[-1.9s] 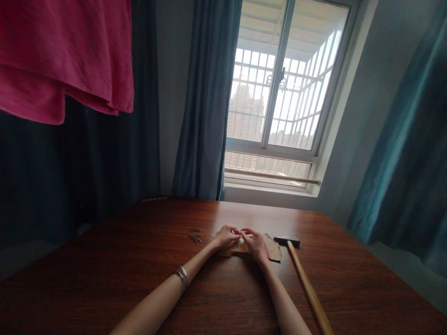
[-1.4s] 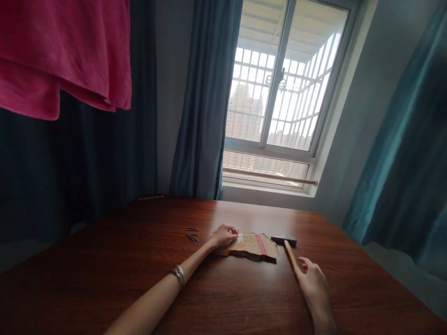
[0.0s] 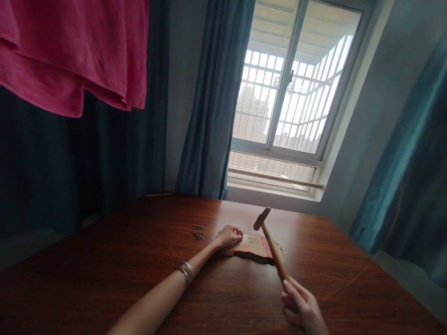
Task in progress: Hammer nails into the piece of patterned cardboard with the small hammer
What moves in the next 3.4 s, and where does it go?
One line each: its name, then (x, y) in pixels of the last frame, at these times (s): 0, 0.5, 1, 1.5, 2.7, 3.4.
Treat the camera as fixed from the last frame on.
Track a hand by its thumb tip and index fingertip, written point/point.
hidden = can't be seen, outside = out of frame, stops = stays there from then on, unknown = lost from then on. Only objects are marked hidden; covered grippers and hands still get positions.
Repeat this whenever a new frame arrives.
small wooden-handled hammer: (275, 252) (260, 250) stops
right hand: (284, 280)/(281, 285) (268, 272)/(265, 278) stops

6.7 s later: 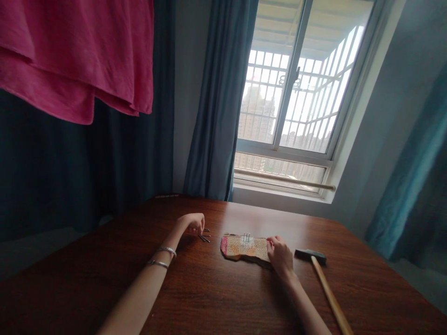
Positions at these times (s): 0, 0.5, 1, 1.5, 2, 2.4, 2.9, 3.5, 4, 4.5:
small metal nail: (203, 239) (203, 237) (206, 235) (217, 226) (247, 242) (256, 240) (255, 236) (252, 238) stops
left hand: (201, 235)/(200, 233) (197, 236)/(200, 237) (200, 236)/(199, 239) (213, 229)/(213, 231) (248, 244)/(246, 248) (240, 238)/(244, 229) (247, 234)/(250, 223) (247, 241)/(254, 228) (249, 241)/(253, 228) (252, 238)/(252, 234)
right hand: (270, 243)/(268, 243) (270, 245)/(267, 244) (270, 246)/(267, 245) (269, 244)/(266, 243) (252, 243)/(247, 242) (259, 238)/(256, 237) (256, 231)/(253, 232) (254, 236)/(250, 235) stops

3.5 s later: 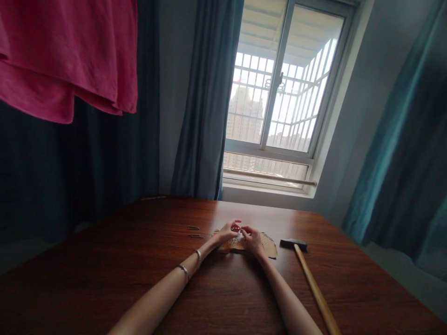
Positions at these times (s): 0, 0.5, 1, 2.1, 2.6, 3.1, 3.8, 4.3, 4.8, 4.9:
small wooden-handled hammer: (307, 274) (307, 274) (307, 274) (307, 274) (306, 272) (276, 248) (256, 246) stops
left hand: (236, 235)/(242, 223) (238, 235)/(241, 224) (241, 232)/(241, 229) (238, 232)/(240, 232) stops
right hand: (242, 230)/(239, 230) (241, 231)/(238, 231) (242, 232)/(239, 232) (321, 278)/(323, 274) (311, 294)/(312, 299) (286, 276)/(283, 266) (264, 266)/(261, 258) stops

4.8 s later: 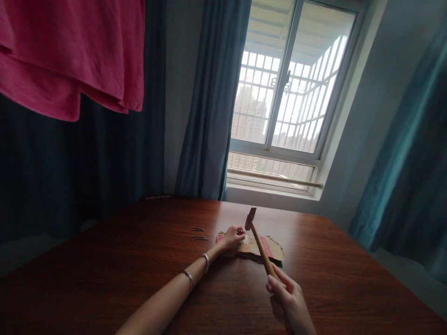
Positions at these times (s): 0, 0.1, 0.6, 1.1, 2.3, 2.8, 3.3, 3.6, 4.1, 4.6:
small wooden-handled hammer: (263, 252) (262, 253) (261, 253) (262, 253) hidden hidden (310, 279) stops
left hand: (244, 236)/(245, 236) (244, 236)/(245, 236) (245, 236)/(245, 237) (244, 236)/(245, 237) (245, 237)/(245, 236) (244, 236)/(245, 236) (245, 236)/(245, 236) (244, 237)/(245, 236) (244, 237)/(246, 237) (225, 222)/(228, 220)

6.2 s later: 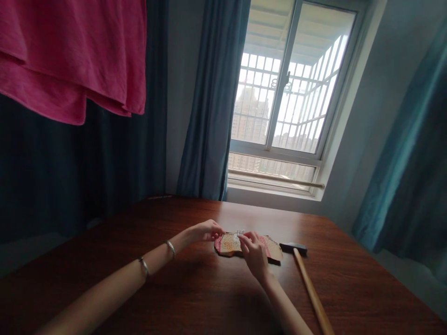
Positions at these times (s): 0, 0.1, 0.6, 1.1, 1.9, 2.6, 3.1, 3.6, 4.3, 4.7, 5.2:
small wooden-handled hammer: (307, 278) (307, 278) (307, 278) (307, 278) (307, 278) (307, 278) (307, 278) (307, 278) (307, 278) (306, 280) (298, 260)
small metal nail: hidden (229, 234) (234, 242) (250, 233) (246, 235) stops
right hand: (244, 242)/(239, 238) (240, 244)/(234, 240) (238, 247)/(233, 245) (253, 232)/(251, 232) (249, 233)/(246, 232) (249, 234)/(246, 233) (248, 235)/(245, 235) (249, 236)/(244, 236) (308, 266)/(310, 263) (312, 303)/(314, 303) (302, 281)/(300, 287)

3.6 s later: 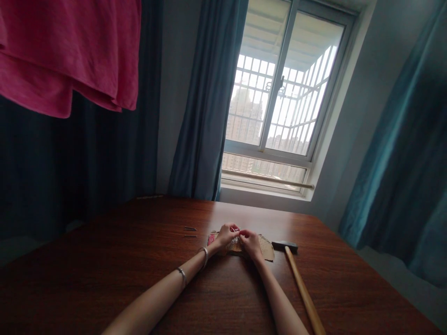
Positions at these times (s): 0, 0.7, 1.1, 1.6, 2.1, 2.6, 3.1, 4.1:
small wooden-handled hammer: (298, 276) (298, 276) (297, 277) (291, 257) (260, 249) (255, 251) stops
right hand: (242, 235)/(238, 235) (299, 262)/(300, 259) (302, 297)/(304, 297) (293, 277)/(291, 283) (265, 259)/(259, 263) (259, 259)/(256, 267) stops

